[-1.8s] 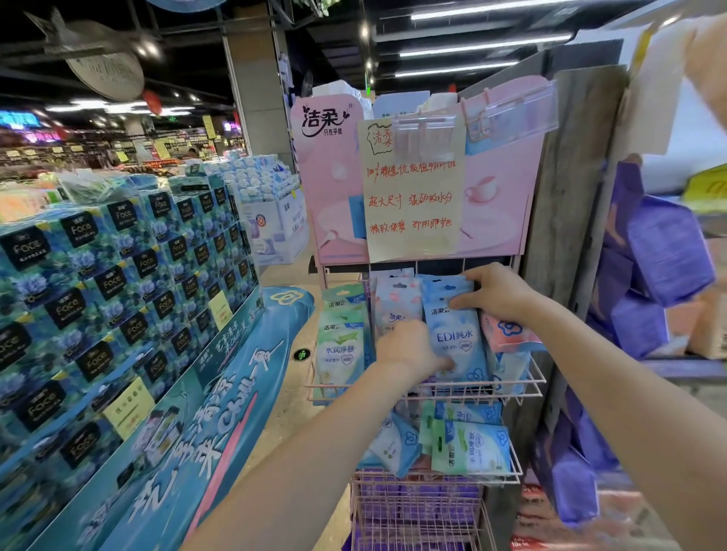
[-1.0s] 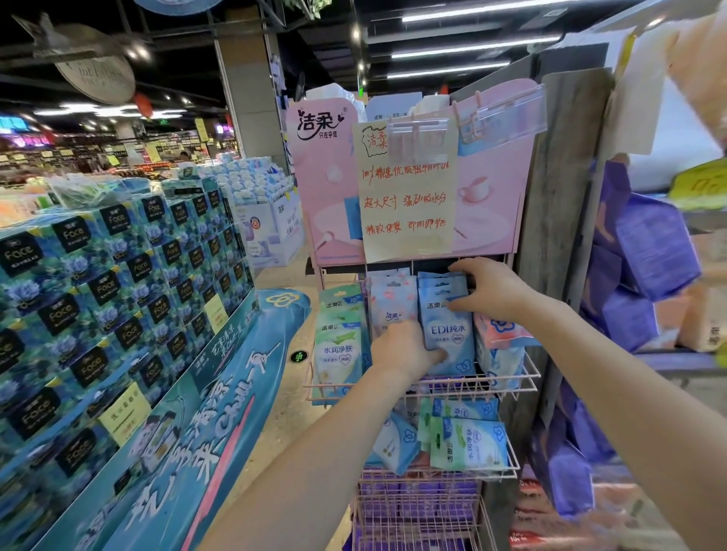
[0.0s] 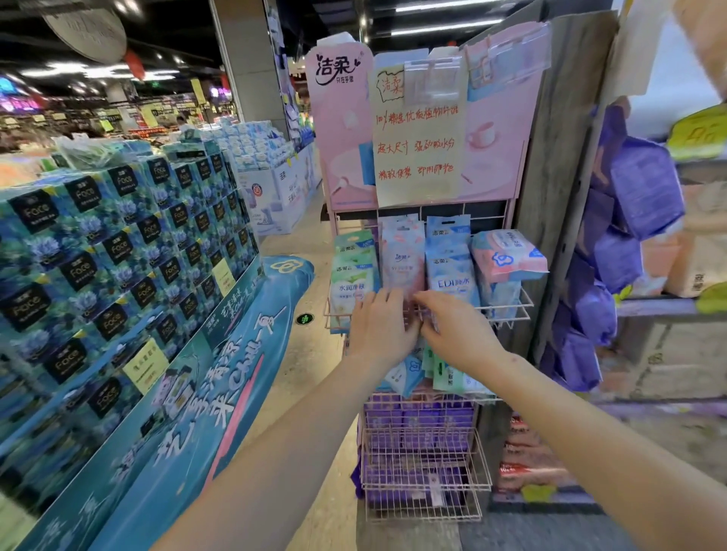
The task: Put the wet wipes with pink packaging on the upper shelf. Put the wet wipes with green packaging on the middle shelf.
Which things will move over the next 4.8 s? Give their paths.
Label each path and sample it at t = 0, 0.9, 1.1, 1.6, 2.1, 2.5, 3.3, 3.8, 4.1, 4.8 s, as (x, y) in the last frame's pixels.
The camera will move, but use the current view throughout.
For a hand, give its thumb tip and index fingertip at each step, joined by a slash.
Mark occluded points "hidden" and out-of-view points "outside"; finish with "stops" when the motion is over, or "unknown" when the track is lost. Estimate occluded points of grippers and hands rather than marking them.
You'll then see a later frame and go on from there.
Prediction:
green wet wipes pouch: (457, 379) (458, 371) (454, 371) (441, 356) (405, 374) (400, 374) (387, 378) (362, 379) (348, 373) (364, 365)
green wet wipes pouch: (460, 341) (460, 341) (460, 341) (455, 351) (450, 359) (444, 355) (420, 379) (393, 388) (383, 381) (397, 379)
green wet wipes pouch: hidden hidden hidden hidden hidden hidden (464, 350) (459, 349) (444, 364) (452, 357)
left hand: (415, 313)/(402, 306) (442, 393)/(427, 386) (452, 398)/(438, 389) (443, 367)/(431, 359) (404, 378)/(390, 373) (398, 380)/(384, 374) (397, 377)/(395, 373) (389, 396)/(376, 385) (377, 391)/(364, 382) (393, 384)/(379, 373)
right hand: (427, 324)/(415, 300) (467, 387)/(474, 349) (473, 377)/(477, 354) (458, 360)/(465, 354) (466, 363)/(471, 340) (451, 359)/(455, 347) (425, 375)/(426, 375) (449, 366)/(448, 354) (446, 376)/(449, 363) (446, 370)/(459, 348)

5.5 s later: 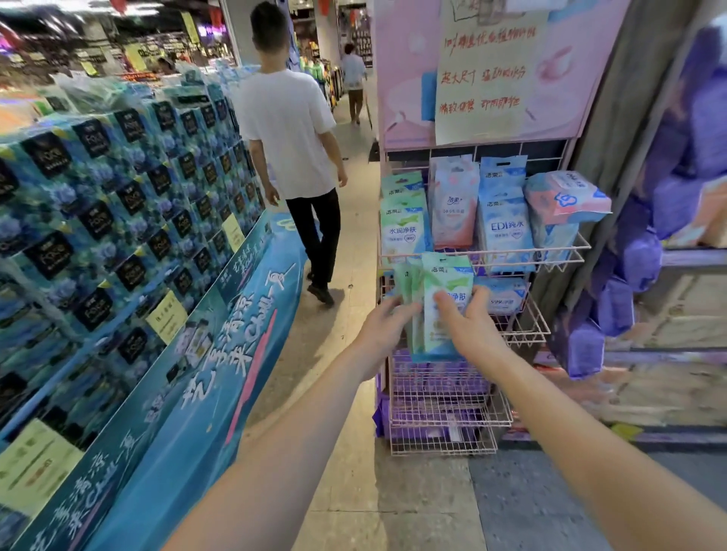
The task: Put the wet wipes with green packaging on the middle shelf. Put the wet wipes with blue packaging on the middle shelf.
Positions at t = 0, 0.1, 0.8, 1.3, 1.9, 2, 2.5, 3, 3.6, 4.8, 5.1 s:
green wet wipes pouch: (448, 304) (442, 294) (411, 186) (409, 209) (409, 221) (408, 223) (409, 225) stops
blue EDI wet wipes pouch: (429, 300) (429, 300) (429, 300) (429, 300) (429, 300) (429, 300) (429, 300) (429, 300) (423, 300) (376, 313) (374, 313)
blue EDI wet wipes pouch: hidden hidden (416, 320) (416, 320) (416, 320) (416, 320) (416, 320) hidden hidden (407, 309) (417, 304)
left hand: (427, 302)/(421, 297) (433, 301)/(421, 288) (411, 201)/(403, 185) (404, 222)/(392, 209) (404, 244)/(388, 227) (404, 244)/(388, 230) (406, 231)/(373, 216) (406, 313)/(383, 304) (430, 313)/(425, 325) (373, 321)/(366, 316) (372, 318)/(363, 315)
right hand: (441, 292)/(459, 292) (435, 282)/(454, 280) (426, 202)/(428, 171) (421, 221)/(428, 213) (417, 242)/(426, 218) (417, 241)/(425, 216) (416, 234)/(432, 212) (447, 312)/(446, 299) (452, 315)/(445, 307) (425, 329)/(426, 317) (434, 311)/(438, 303)

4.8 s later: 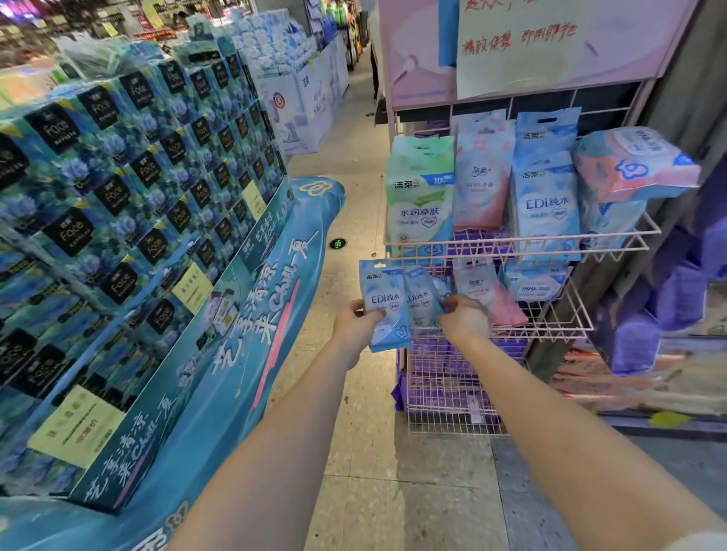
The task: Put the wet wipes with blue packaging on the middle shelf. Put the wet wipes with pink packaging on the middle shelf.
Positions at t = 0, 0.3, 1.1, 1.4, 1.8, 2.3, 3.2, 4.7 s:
blue EDI wet wipes pouch: (385, 304) (383, 305) (492, 307) (528, 216) (550, 151) (552, 173) (559, 185) (557, 189)
blue EDI wet wipes pouch: (423, 295) (433, 293) (566, 307) (623, 196) (605, 161) (583, 178) hidden hidden
left hand: (382, 312)/(375, 306) (380, 310)/(371, 305) (482, 325)/(475, 300) (518, 239)/(504, 217) (537, 178)/(525, 156) (543, 193)/(527, 173) (554, 207)/(535, 190) (464, 323)/(451, 310)
right hand: (442, 320)/(444, 306) (452, 302)/(458, 292) (566, 337)/(579, 315) (609, 241)/(638, 209) (598, 196)/(602, 179) (599, 217)/(588, 207) (599, 236)/(583, 220) (481, 312)/(500, 302)

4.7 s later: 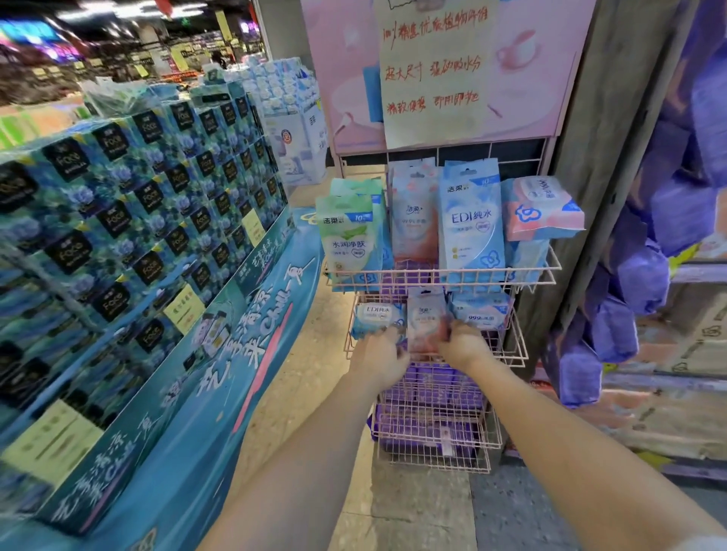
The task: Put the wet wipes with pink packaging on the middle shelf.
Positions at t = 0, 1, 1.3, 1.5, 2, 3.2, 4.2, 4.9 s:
pink wet wipes pouch: (427, 322) (436, 310) (433, 312) (439, 314) (474, 310) (428, 333) (444, 323) (418, 341)
pink wet wipes pouch: hidden hidden (418, 334) (418, 333) (441, 317) (375, 329) (385, 339) (398, 323)
left hand: (404, 347)/(396, 334) (404, 325)/(411, 318) (412, 337)/(417, 331) (406, 337)/(416, 331) (421, 317)/(417, 317) (385, 327)/(365, 330) (389, 347)/(380, 342) (435, 339)/(423, 335)
right hand: (426, 338)/(448, 330) (444, 325)/(447, 316) (444, 323)/(457, 316) (453, 326)/(463, 317) (474, 322)/(482, 315) (432, 338)/(441, 335) (449, 336)/(458, 325) (429, 356)/(438, 353)

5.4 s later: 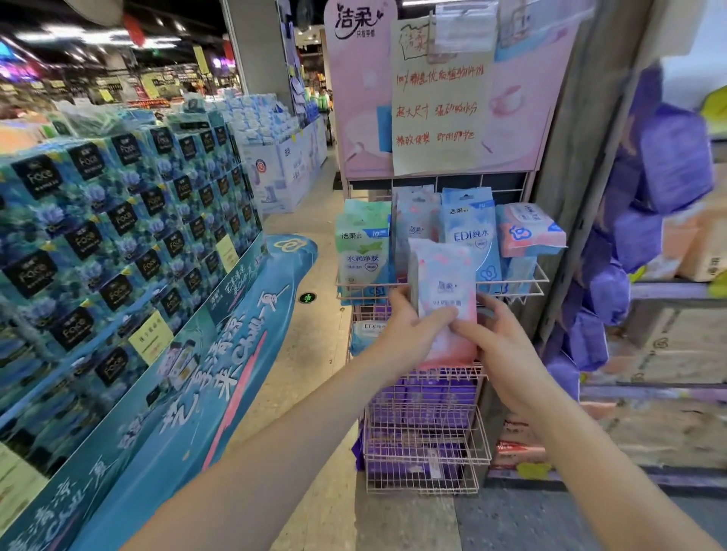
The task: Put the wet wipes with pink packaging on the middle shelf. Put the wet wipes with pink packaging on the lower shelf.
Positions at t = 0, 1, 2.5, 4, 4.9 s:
pink and blue 99.9% wipes soft pack: (530, 228) (530, 228) (530, 228) (565, 280) (497, 367)
pink wet wipes pouch: (446, 303) (419, 239) (414, 275) (412, 261) (412, 261)
left hand: (454, 312)/(415, 293) (427, 253)/(384, 208) (452, 226)/(439, 196) (558, 270)/(558, 244) (487, 371)/(463, 362)
right hand: (448, 322)/(458, 297) (426, 255)/(434, 226) (477, 228)/(477, 200) (599, 276)/(614, 245) (516, 367)/(521, 359)

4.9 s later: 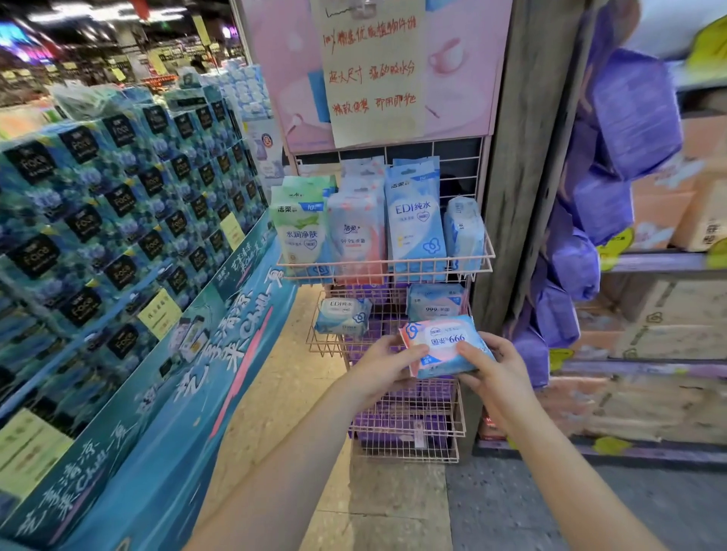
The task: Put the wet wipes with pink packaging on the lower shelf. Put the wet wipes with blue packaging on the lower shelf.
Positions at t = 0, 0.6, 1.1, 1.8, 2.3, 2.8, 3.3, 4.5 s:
pink and blue 99.9% wipes soft pack: (445, 345) (432, 319) (427, 315) (433, 314) (442, 307) (440, 323) (446, 321) (445, 309)
light blue EDI wipes soft pack: (463, 234) (463, 234) (463, 234) (463, 234) (463, 234) (463, 234) (463, 234) (499, 199)
left hand: (429, 349)/(413, 340) (419, 324)/(409, 322) (417, 301)/(420, 318) (433, 324)/(420, 319) (426, 308)/(414, 314) (428, 322)/(418, 329) (431, 312)/(414, 312) (449, 211)/(442, 188)
right hand: (460, 345)/(470, 337) (449, 338)/(453, 321) (458, 316)/(473, 309) (457, 323)/(459, 319) (454, 313)/(457, 309) (456, 327)/(464, 331) (472, 310)/(478, 300) (517, 190)/(510, 188)

